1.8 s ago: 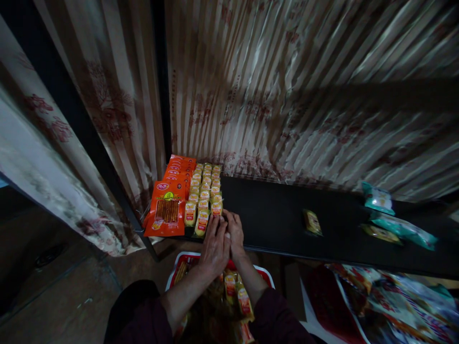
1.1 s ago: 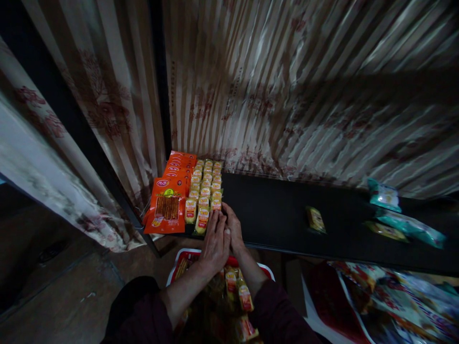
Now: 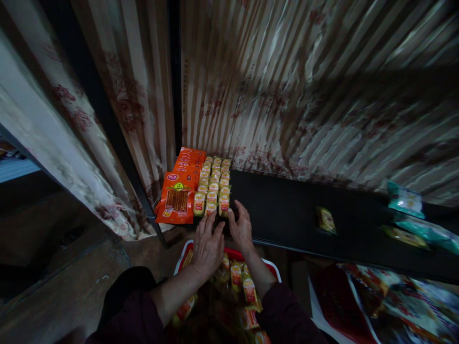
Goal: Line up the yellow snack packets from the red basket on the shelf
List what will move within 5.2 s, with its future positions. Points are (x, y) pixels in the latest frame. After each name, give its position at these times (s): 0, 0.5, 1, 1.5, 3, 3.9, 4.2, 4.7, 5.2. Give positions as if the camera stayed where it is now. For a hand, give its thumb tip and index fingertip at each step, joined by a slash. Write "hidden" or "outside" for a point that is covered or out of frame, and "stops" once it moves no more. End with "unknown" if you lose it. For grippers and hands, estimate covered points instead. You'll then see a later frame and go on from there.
left hand: (218, 235)/(225, 222) (212, 230)/(217, 219) (213, 222)/(220, 213) (212, 216)/(220, 212) (213, 221)/(219, 211) (211, 282)/(220, 267) (206, 294)/(215, 274) (211, 282)/(214, 272) (221, 276)/(223, 269)
right hand: (231, 210)/(234, 201) (230, 208)/(232, 201) (228, 206)/(230, 198) (226, 205)/(229, 197) (232, 220)/(234, 208) (226, 289)/(220, 266) (225, 295)/(221, 270) (230, 298)/(224, 279) (236, 296)/(234, 285)

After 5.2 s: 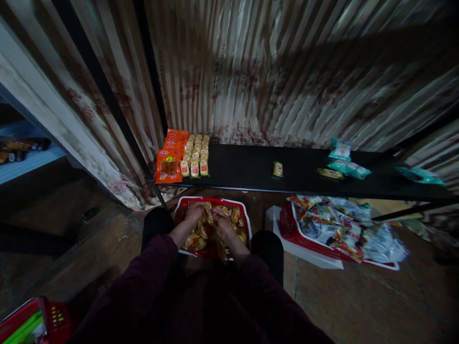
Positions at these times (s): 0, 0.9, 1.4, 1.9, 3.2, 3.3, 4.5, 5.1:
yellow snack packet with red label: (208, 212) (211, 209) (213, 208) (218, 203) (218, 201) (218, 202) (211, 185) (208, 176)
left hand: (205, 210)/(206, 206) (209, 203)/(209, 201) (209, 206)/(212, 200) (214, 211)/(218, 203) (214, 212)/(218, 204) (214, 212)/(218, 204) (207, 196)/(209, 187) (205, 188)/(207, 177)
right hand: (213, 215)/(212, 212) (213, 214)/(212, 212) (215, 210)/(214, 209) (219, 204)/(218, 204) (221, 201)/(216, 202) (221, 202)/(217, 202) (211, 190)/(213, 185) (209, 181)/(211, 176)

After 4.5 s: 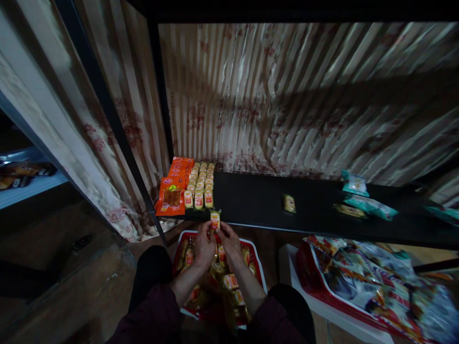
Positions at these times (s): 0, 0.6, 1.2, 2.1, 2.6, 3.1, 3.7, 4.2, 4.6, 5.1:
yellow snack packet with red label: (215, 221) (212, 209) (212, 203) (210, 203) stops
left hand: (210, 235)/(213, 224) (209, 225)/(211, 212) (208, 217)/(212, 205) (205, 219)/(210, 207) (203, 220)/(208, 206) (203, 218)/(208, 206) (203, 220)/(208, 208) (212, 246)/(219, 244) (205, 258)/(211, 252) (221, 312)/(226, 291)
right hand: (216, 229)/(217, 222) (214, 216)/(215, 210) (214, 209)/(213, 205) (212, 207)/(213, 200) (210, 206)/(212, 200) (210, 206)/(211, 201) (213, 209)/(215, 202) (231, 234)/(228, 227) (235, 259)/(229, 253) (235, 277)/(232, 270)

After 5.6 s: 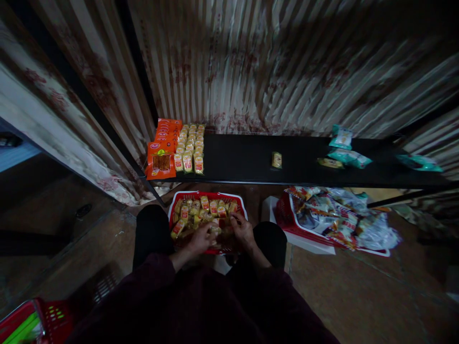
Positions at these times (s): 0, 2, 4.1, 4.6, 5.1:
yellow snack packet with red label: (217, 232) (215, 208) (213, 205) (218, 202) (222, 197)
left hand: (216, 234)/(218, 229) (213, 214)/(213, 208) unknown
right hand: (232, 218)/(229, 215) (218, 213)/(217, 209) (215, 212)/(216, 205) (223, 210)/(220, 205) unknown

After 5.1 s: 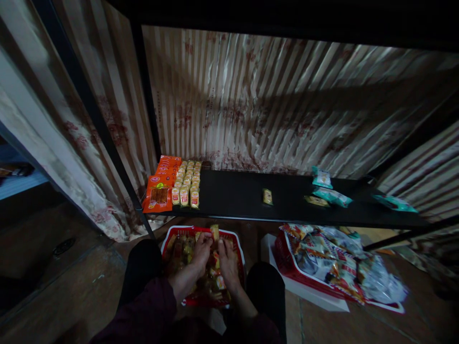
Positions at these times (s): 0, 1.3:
yellow snack packet with red label: (215, 233) (219, 213)
left hand: (212, 240)/(212, 238) (214, 223)/(217, 216)

